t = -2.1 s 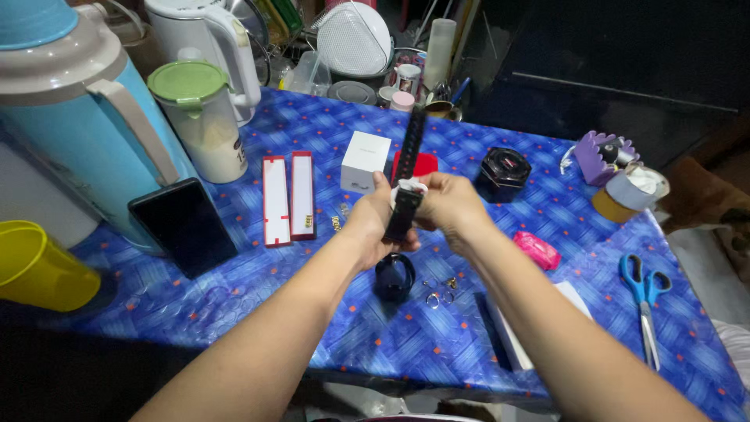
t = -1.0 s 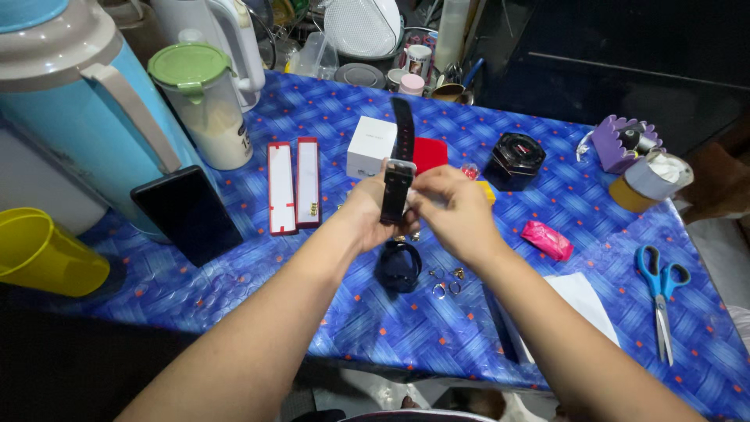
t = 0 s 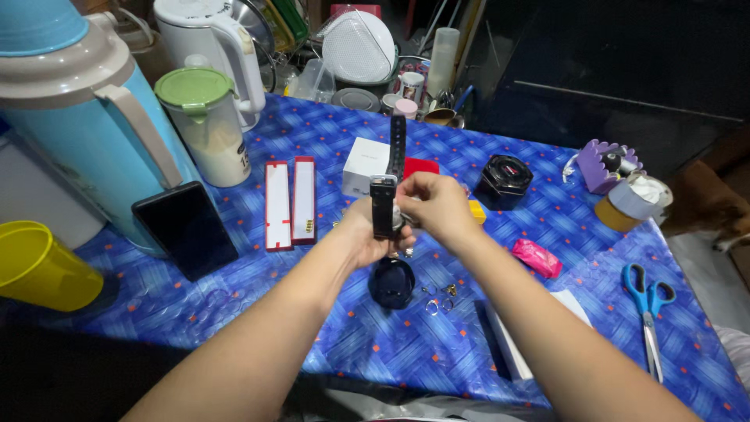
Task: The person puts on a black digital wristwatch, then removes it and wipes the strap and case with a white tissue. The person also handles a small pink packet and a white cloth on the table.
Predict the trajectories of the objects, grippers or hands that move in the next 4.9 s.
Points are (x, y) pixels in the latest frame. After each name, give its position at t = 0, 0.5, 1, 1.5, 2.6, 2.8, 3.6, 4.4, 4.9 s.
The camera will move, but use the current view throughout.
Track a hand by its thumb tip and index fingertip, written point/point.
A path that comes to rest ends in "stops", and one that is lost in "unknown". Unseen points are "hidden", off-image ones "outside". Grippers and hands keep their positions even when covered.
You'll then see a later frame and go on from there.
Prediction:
black digital wristwatch: (388, 209) (392, 200) (360, 189) (362, 172) (397, 180) (385, 185) (384, 188) (390, 186) (389, 179)
small crumpled white tissue: (402, 211) (388, 190) (374, 170) (361, 148) (411, 133) (436, 149) (392, 164) (409, 175) (440, 177)
left hand: (397, 194)/(411, 203) (370, 164)/(410, 197) (336, 160)/(371, 190) (348, 141)/(377, 168) (390, 180)/(396, 198) (386, 176)/(390, 186) (396, 204)/(396, 178) (402, 203)/(403, 176) (394, 188)/(395, 169)
right hand: (398, 201)/(400, 197) (392, 190)/(391, 184) (360, 180)/(373, 166) (363, 150)/(383, 131) (419, 108)/(408, 122) (440, 109)/(429, 123) (392, 151)/(388, 155) (410, 168)/(407, 157) (442, 156)/(443, 157)

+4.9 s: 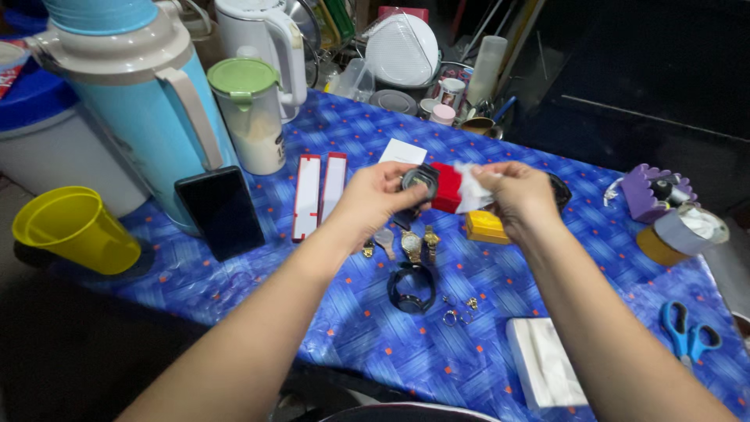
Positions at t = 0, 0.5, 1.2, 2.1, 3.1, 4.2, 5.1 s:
black digital wristwatch: (420, 183) (413, 201) (410, 169) (419, 171) (400, 182) (443, 199) (441, 198)
small crumpled white tissue: (471, 188) (416, 160) (429, 181) (429, 202) (448, 225) (465, 189) (463, 188)
left hand: (423, 192)/(427, 174) (414, 192)/(424, 175) (406, 170)/(412, 159) (415, 166)/(417, 167) (393, 173)/(397, 176) (467, 202)/(464, 190) (455, 202)/(453, 190)
right hand: (475, 166)/(477, 167) (436, 205)/(411, 166) (429, 207)/(430, 191) (422, 203)/(410, 215) (459, 229)/(448, 222) (467, 189)/(461, 193) (468, 186)/(458, 191)

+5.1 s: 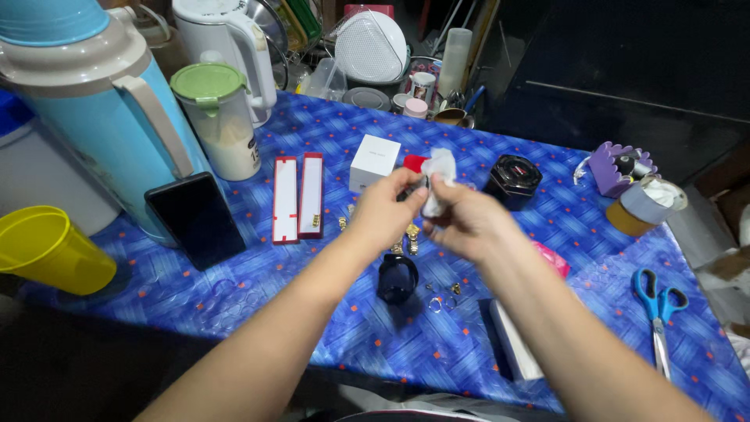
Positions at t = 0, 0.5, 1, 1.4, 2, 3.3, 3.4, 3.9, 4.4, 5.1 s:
black digital wristwatch: (415, 188) (422, 206) (452, 215) (431, 235) (502, 257) (516, 275) (515, 272) (437, 204) (394, 172) (326, 121)
small crumpled white tissue: (438, 178) (463, 181) (471, 188) (462, 238) (445, 252) stops
large white tissue sheet: hidden hidden hidden hidden (553, 290) (563, 224) (563, 220) (516, 193) (385, 166) (354, 132)
white tissue pack: (518, 341) (518, 341) (518, 341) (518, 341) (518, 341) (552, 303) (550, 304) (511, 285) stops
left hand: (428, 190)/(426, 180) (427, 216)/(422, 208) (464, 223)/(454, 218) (450, 196)/(446, 218) (513, 282)/(493, 252) (541, 313)/(504, 270) (544, 304)/(501, 268) (425, 184)/(438, 177) (359, 145)/(374, 142) (326, 114)/(334, 113)
right hand: (441, 174)/(431, 180) (461, 172)/(449, 179) (472, 173)/(470, 201) (469, 216)/(468, 225) (546, 299)/(562, 288) (596, 181)/(589, 186) (592, 176)/(588, 190) (549, 181)/(540, 156) (393, 170)/(388, 143) (352, 120)/(351, 106)

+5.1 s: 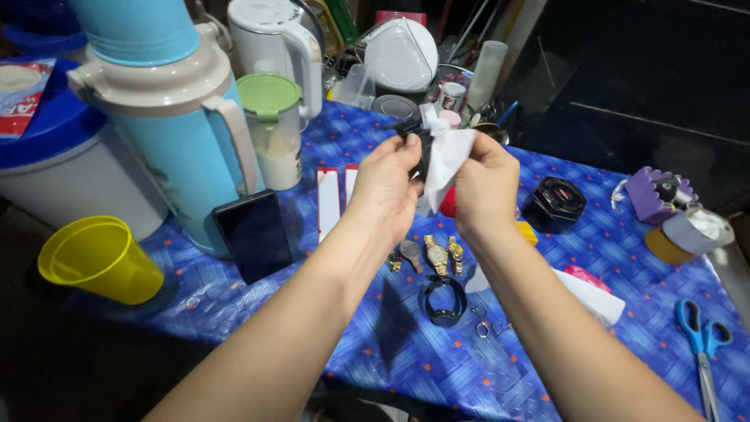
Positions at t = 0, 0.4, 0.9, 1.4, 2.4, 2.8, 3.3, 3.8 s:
black digital wristwatch: (414, 143) (435, 150) (460, 159) (484, 167) (439, 163) (444, 171) (452, 163) (366, 116)
large white tissue sheet: (444, 158) (446, 154) (470, 172) (503, 189) (514, 232) (493, 221) (506, 226) (547, 243)
left hand: (415, 136)/(422, 136) (436, 131)/(447, 127) (467, 150)/(471, 137) (475, 152)/(480, 152) (423, 143)/(427, 149) (427, 157)/(428, 158) (437, 149)/(439, 150) (359, 102)/(361, 102)
right hand: (445, 146)/(445, 133) (454, 141)/(455, 130) (484, 153)/(483, 141) (521, 191)/(516, 174) (518, 211)/(506, 217) (496, 201)/(490, 208) (508, 196)/(505, 210) (551, 212)/(532, 221)

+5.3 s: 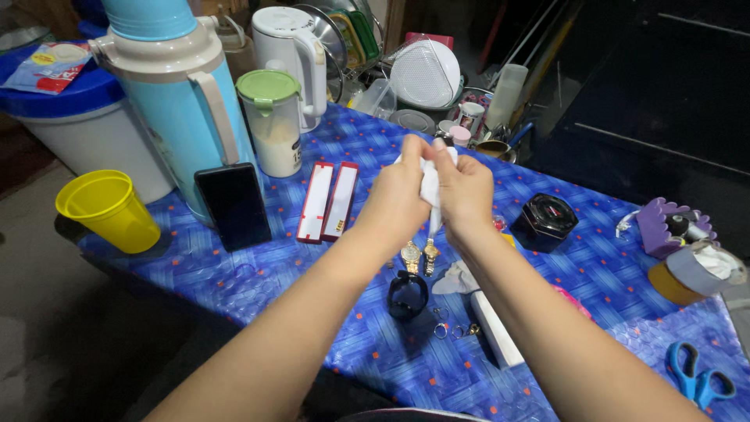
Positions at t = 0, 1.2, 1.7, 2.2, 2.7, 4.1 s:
black digital wristwatch: (441, 141) (430, 194) (424, 177) (420, 181) (430, 160) (414, 172)
large white tissue sheet: (431, 185) (459, 176) (451, 181) (437, 181) (451, 170) (402, 147)
left hand: (432, 183)/(425, 155) (434, 200)/(436, 177) (429, 183)/(418, 150) (421, 189)/(418, 154) (434, 166)/(401, 135) (410, 160)/(427, 157)
right hand: (439, 144)/(431, 167) (470, 155)/(462, 159) (456, 174)/(445, 171) (433, 167)/(427, 179) (455, 156)/(448, 148) (435, 198)/(411, 177)

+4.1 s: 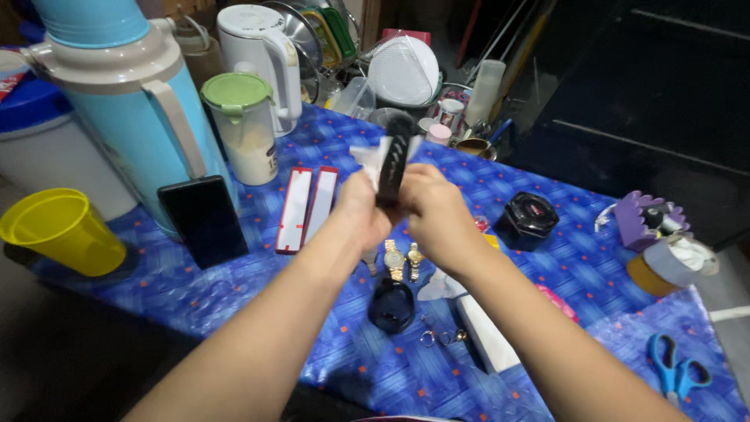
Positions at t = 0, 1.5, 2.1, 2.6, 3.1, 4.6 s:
black digital wristwatch: (390, 182) (365, 166) (413, 195) (413, 195) (422, 196) (424, 208)
large white tissue sheet: (375, 159) (353, 203) (427, 195) (427, 175) (433, 169) (419, 176)
left hand: (386, 169)/(402, 165) (359, 151)/(378, 156) (413, 175)/(419, 184) (414, 169)/(422, 183) (425, 170)/(432, 191) (412, 175)/(410, 168)
right hand: (411, 210)/(386, 190) (412, 247)/(383, 223) (419, 172)/(434, 173) (423, 155)/(426, 152) (431, 144)/(443, 139) (426, 175)/(418, 168)

